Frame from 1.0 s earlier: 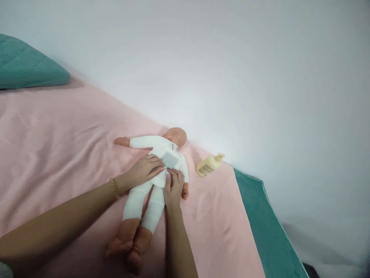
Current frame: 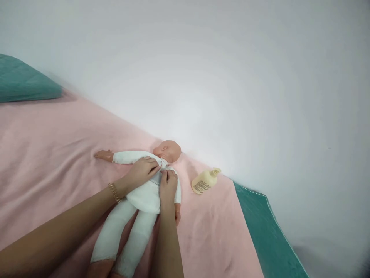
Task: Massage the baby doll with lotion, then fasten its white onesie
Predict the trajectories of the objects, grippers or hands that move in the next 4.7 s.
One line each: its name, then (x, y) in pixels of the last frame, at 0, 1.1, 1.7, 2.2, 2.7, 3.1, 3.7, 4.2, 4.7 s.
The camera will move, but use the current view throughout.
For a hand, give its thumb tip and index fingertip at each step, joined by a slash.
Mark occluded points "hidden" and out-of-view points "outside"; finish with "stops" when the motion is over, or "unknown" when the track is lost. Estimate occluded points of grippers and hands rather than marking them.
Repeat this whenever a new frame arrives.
left hand: (160, 166)/(157, 172) (160, 167)/(159, 167) (160, 167)/(160, 165) (154, 179)/(157, 175) unknown
right hand: (166, 171)/(160, 173) (164, 169)/(160, 167) (164, 168)/(161, 163) (167, 177)/(161, 180) (150, 201)/(153, 216) (152, 195)/(153, 211) (156, 190)/(149, 198) (156, 187)/(149, 193) (160, 180)/(155, 189)

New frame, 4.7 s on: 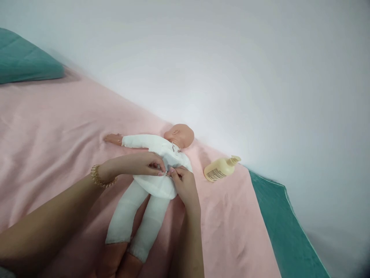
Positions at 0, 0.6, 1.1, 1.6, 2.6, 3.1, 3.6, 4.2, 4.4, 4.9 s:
left hand: (165, 172)/(165, 174) (170, 159)/(172, 156) (171, 158)/(173, 155) (170, 157)/(170, 156) (166, 152)/(169, 145) unknown
right hand: (172, 168)/(167, 176) (175, 160)/(171, 156) (176, 159)/(174, 154) (174, 158)/(171, 156) (179, 162)/(175, 158) (164, 187)/(159, 200) (168, 184)/(160, 193) (170, 178)/(161, 179) (170, 177)/(162, 179) (174, 172)/(166, 174)

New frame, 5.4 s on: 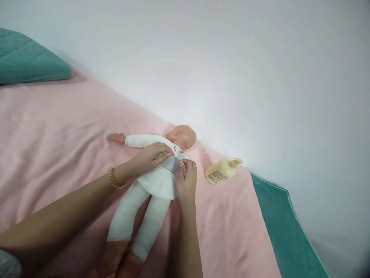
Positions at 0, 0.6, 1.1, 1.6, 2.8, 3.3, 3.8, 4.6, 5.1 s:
right hand: (182, 162)/(178, 162) (175, 158)/(171, 158) (173, 158)/(171, 156) (172, 158)/(171, 153) (173, 187)/(161, 186) (159, 191)/(158, 199) (163, 184)/(160, 193) (171, 176)/(165, 178) (171, 172)/(166, 175)

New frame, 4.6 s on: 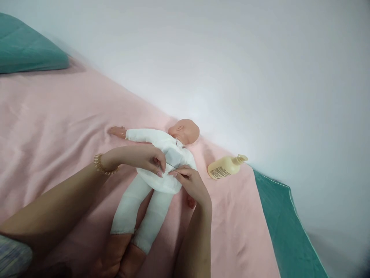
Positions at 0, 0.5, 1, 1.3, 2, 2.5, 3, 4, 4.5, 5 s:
left hand: (164, 174)/(164, 173) (168, 166)/(165, 168) unknown
right hand: (174, 172)/(167, 173) (174, 168)/(169, 170) (178, 161)/(173, 169) (180, 156)/(177, 154) (179, 155)/(177, 150) (176, 155)/(175, 151) (175, 154)/(174, 149) (167, 190)/(159, 193) (169, 181)/(160, 191) (170, 175)/(161, 178)

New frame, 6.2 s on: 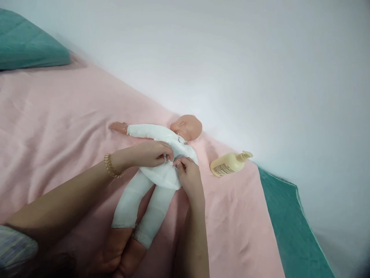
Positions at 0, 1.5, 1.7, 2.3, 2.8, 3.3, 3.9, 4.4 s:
left hand: (164, 157)/(171, 164) (175, 152)/(175, 145) (175, 151)/(176, 144) (169, 162)/(176, 157) (155, 186)/(160, 181) (155, 178)/(165, 171) (163, 174)/(167, 166) (162, 172)/(168, 164)
right hand: (179, 162)/(172, 165) (177, 152)/(177, 146) (176, 152)/(179, 144) (183, 167)/(179, 158) (166, 178)/(159, 185) (171, 172)/(165, 173) (177, 168)/(170, 170) (176, 163)/(171, 163)

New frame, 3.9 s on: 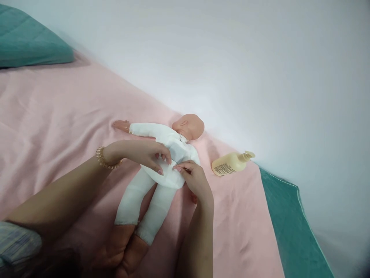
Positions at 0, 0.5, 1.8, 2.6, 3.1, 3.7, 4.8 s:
left hand: (166, 173)/(169, 165) (164, 171)/(170, 163) (179, 150)/(179, 143) (178, 153)/(177, 145) (175, 167)/(175, 163) (157, 197)/(163, 186) (164, 178)/(168, 169)
right hand: (179, 167)/(172, 169) (178, 162)/(173, 162) (179, 151)/(180, 143) (178, 151)/(181, 142) (182, 162)/(177, 160) (164, 182)/(157, 184) (173, 170)/(168, 171)

